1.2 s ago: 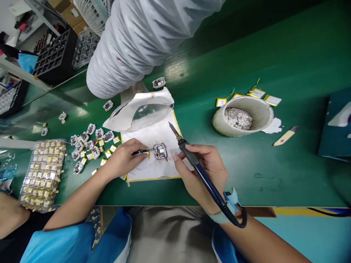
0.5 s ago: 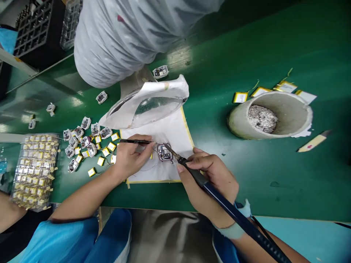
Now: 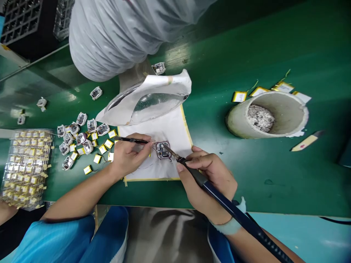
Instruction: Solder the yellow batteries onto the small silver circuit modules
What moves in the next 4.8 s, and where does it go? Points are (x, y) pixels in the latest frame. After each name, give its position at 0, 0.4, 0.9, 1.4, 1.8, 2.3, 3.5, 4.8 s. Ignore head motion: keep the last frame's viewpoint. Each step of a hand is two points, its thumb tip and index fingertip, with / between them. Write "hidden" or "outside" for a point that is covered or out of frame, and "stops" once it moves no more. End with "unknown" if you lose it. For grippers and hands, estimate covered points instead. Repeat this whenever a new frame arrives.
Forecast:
black tweezers: (133, 140) (137, 141) (137, 141) (137, 150) (137, 150) (135, 144) (136, 149) (138, 139)
small yellow battery: (150, 154) (144, 149) (144, 149) hidden hidden hidden hidden hidden
left hand: (152, 142)/(147, 148) (154, 144)/(152, 148) (154, 145)/(149, 152) (152, 154)/(146, 158) (153, 153)/(154, 154) (154, 147)/(154, 146) (152, 152)/(152, 153) (154, 143)/(148, 150)

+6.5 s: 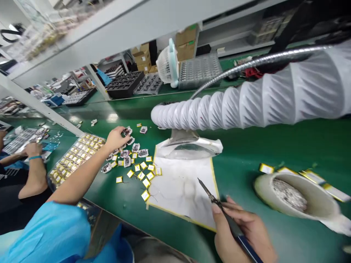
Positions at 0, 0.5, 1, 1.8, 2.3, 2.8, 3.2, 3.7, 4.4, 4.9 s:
dark blue soldering iron: (235, 229) outside outside (251, 243) (249, 242) (243, 240) (237, 237) (240, 239) (244, 245) (251, 248)
black tweezers: (125, 134) (188, 188) (186, 189) hidden hidden hidden hidden hidden (150, 163) (169, 174)
small silver circuit module: (127, 131) (191, 181) (192, 184) stops
small yellow battery: hidden hidden hidden hidden hidden hidden hidden hidden (152, 166) (176, 180)
thin solder wire: hidden hidden hidden (180, 200) (177, 198) (184, 191) (185, 190) (186, 189) hidden hidden
left hand: (128, 138)/(127, 134) (189, 196)/(185, 184) (184, 191)/(189, 181) (169, 189)/(170, 192) (171, 188)/(170, 191) (180, 184)/(184, 184) (180, 184)/(183, 184) (181, 182)/(184, 183) (151, 167)/(153, 164) (174, 179)/(172, 177)
right hand: (208, 201)/(218, 208) (261, 229)/(278, 244) (258, 224)/(276, 233) (210, 197)/(222, 205) (210, 196)/(218, 205) (205, 198)/(212, 205) (202, 197)/(210, 203) (203, 196)/(210, 203) (206, 198)/(214, 207) (212, 199)/(219, 207)

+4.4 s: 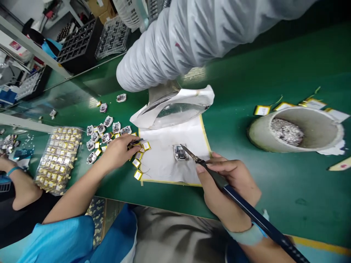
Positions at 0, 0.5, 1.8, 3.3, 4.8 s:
dark blue soldering iron: (239, 200) (247, 203) (235, 199) (233, 198) (236, 199)
black tweezers: (135, 142) (156, 149) (157, 142) (157, 142) (160, 146)
small yellow battery: (138, 145) (164, 153) (168, 157) (168, 156) hidden
left hand: (137, 146)/(139, 142) (163, 152)/(161, 150) (174, 146)/(169, 151) (174, 146)/(173, 146) (174, 147)/(169, 153)

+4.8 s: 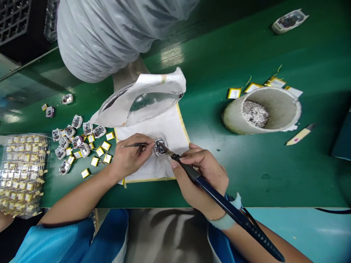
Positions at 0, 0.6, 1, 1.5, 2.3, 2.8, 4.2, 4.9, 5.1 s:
dark blue soldering iron: (213, 192) (210, 192) (208, 191) (228, 196) (204, 171) (203, 168) (220, 191) (215, 191) (216, 191)
black tweezers: (137, 145) (141, 143) (143, 141) (138, 140) (83, 132) (50, 108) hidden hidden hidden
small silver circuit module: (160, 147) (160, 147) (160, 147) (160, 147) (83, 124) (69, 108) stops
small silver circuit module: (67, 99) (67, 99) (67, 99) (67, 99) (67, 99) (55, 108) (161, 149) stops
left hand: (152, 143)/(148, 152) (153, 143)/(148, 153) (154, 142)/(150, 152) (150, 143)/(148, 147) (95, 130)/(91, 120) (59, 113)/(56, 112) (146, 151)/(149, 149) stops
right hand: (174, 159)/(181, 164) (172, 159)/(180, 164) (171, 159)/(179, 164) (184, 157)/(195, 163) (180, 159)/(192, 161) (182, 160)/(193, 158) (177, 157)/(185, 164) (173, 160)/(181, 164) (174, 159)/(182, 164)

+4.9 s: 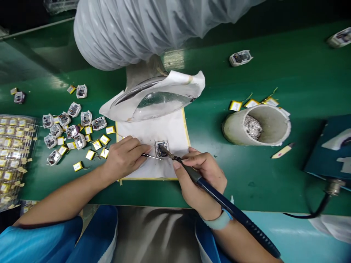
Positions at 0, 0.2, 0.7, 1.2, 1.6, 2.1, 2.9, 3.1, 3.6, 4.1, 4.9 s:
dark blue soldering iron: (214, 194) (215, 194) (214, 194) (213, 191) (222, 197) (226, 199) (222, 196) stops
black tweezers: hidden hidden hidden (111, 141) (104, 129) (135, 147) (139, 150) (140, 150) (140, 149) (140, 151) (137, 147)
small yellow battery: hidden hidden hidden hidden (108, 132) (145, 152) (146, 154) (147, 153) (146, 151) hidden hidden
left hand: (146, 151)/(151, 149) (146, 150)/(150, 150) (146, 151)/(151, 149) (117, 142)/(120, 136) (109, 134)/(109, 130) (144, 150)/(142, 147) (159, 153)/(159, 154) (159, 153)/(165, 149) (157, 150)/(161, 151) (158, 152)/(163, 149) (154, 147)/(155, 149)
right hand: (175, 161)/(183, 166) (176, 160)/(184, 166) (176, 161)/(183, 166) (179, 160)/(188, 164) (183, 161)/(190, 165) (186, 162)/(194, 166) (184, 159)/(192, 164) (183, 159)/(193, 164) (184, 159)/(193, 164) (184, 159)/(192, 164) (182, 161)/(191, 166)

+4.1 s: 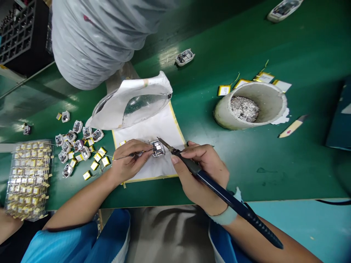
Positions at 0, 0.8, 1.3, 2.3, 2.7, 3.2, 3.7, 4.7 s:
dark blue soldering iron: (213, 186) (213, 188) (206, 187) (214, 186) (211, 187) (206, 187) (213, 187) (204, 186)
black tweezers: (134, 154) (131, 150) (132, 151) (132, 150) (132, 147) (134, 146) (130, 147) (133, 145)
left hand: (152, 153)/(154, 149) (148, 148)/(148, 150) (149, 148)/(145, 158) (150, 149)/(148, 153) (149, 146)/(149, 146) (148, 145)/(149, 146) (147, 146)/(147, 146) (149, 144)/(146, 153)
right hand: (173, 155)/(181, 158) (172, 157)/(180, 161) (167, 159)/(176, 163) (173, 157)/(180, 160) (170, 157)/(178, 162) (167, 158)/(175, 163) (172, 157)/(180, 162) (169, 158)/(176, 162)

